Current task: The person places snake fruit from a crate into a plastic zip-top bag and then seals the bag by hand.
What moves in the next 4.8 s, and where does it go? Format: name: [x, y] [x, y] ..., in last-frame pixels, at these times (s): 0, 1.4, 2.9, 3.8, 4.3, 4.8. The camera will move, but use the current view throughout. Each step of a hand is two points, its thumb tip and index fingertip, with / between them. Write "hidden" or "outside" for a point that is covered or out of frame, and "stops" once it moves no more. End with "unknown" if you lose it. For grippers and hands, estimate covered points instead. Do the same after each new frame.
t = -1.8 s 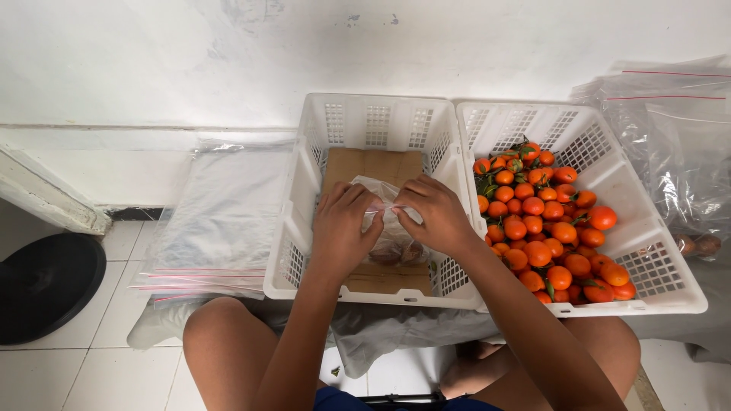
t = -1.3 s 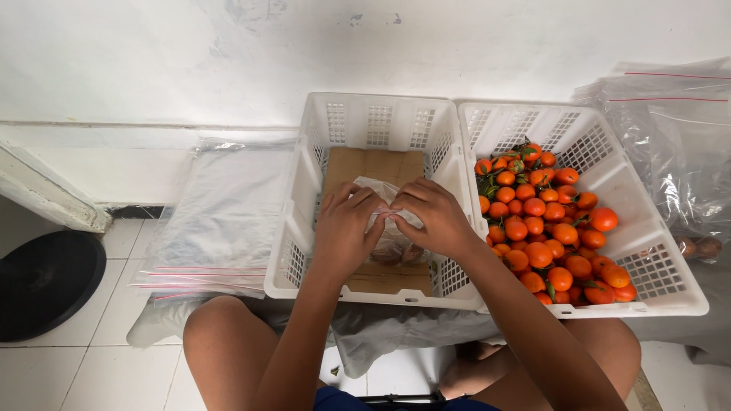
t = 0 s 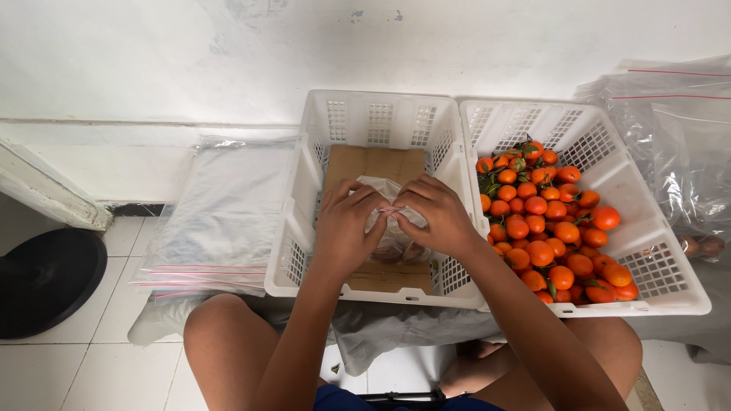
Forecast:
clear zip-top bag with snake fruit: [389, 221] [389, 221] [370, 219] [377, 223] [376, 211] [362, 227]
left hand: [386, 210]/[387, 213] [380, 197]/[381, 202] [281, 192]/[283, 194] [304, 193]/[308, 203] [297, 202]/[303, 210] [291, 205]/[297, 213]
right hand: [394, 209]/[395, 210] [397, 195]/[400, 204] [447, 164]/[462, 170] [500, 166]/[497, 169] [495, 147]/[496, 131] [404, 182]/[394, 142]

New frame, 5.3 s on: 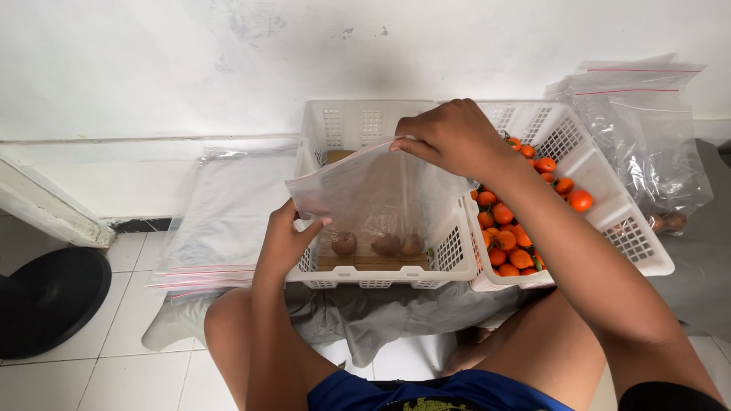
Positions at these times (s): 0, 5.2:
left hand: [326, 221]/[320, 206] [533, 203]/[542, 184]

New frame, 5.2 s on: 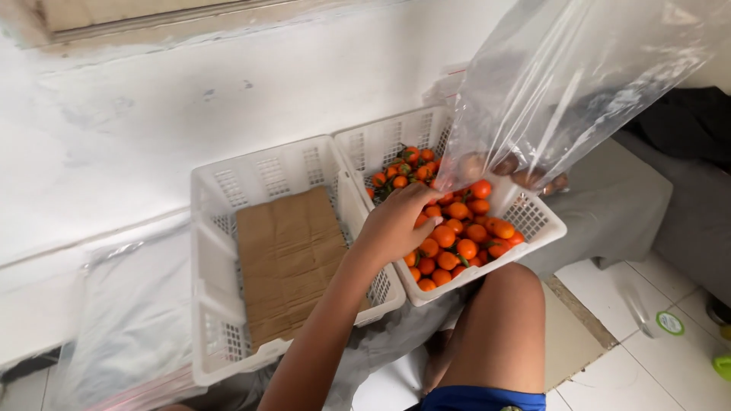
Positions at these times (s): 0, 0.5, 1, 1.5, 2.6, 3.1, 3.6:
clear zip-top bag with snake fruit: hidden hidden [626, 139] [586, 132] [546, 125] [534, 137] [534, 137]
left hand: [435, 218]/[440, 195] [456, 217]/[461, 198] [462, 214]/[465, 195] [463, 216]/[465, 198] [463, 222]/[467, 209] [462, 224]/[465, 216] [449, 202]/[466, 178]

